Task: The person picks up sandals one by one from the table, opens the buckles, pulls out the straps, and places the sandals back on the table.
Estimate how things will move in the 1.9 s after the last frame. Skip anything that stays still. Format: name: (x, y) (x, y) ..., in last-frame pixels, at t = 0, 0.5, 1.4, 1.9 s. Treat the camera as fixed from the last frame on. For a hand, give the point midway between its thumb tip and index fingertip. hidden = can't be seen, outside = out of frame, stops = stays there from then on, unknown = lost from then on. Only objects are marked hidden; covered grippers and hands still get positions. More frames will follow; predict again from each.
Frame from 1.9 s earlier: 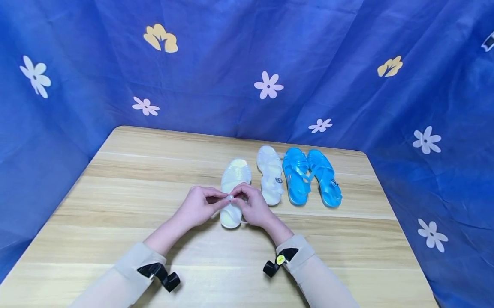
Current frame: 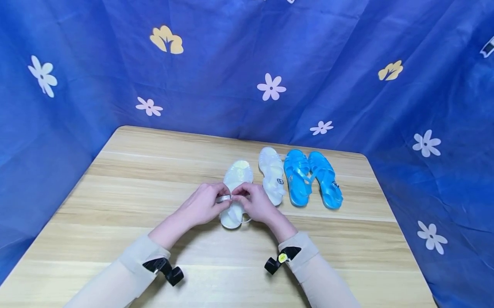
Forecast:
right hand: (219, 197) (225, 196) (225, 195) (227, 189)

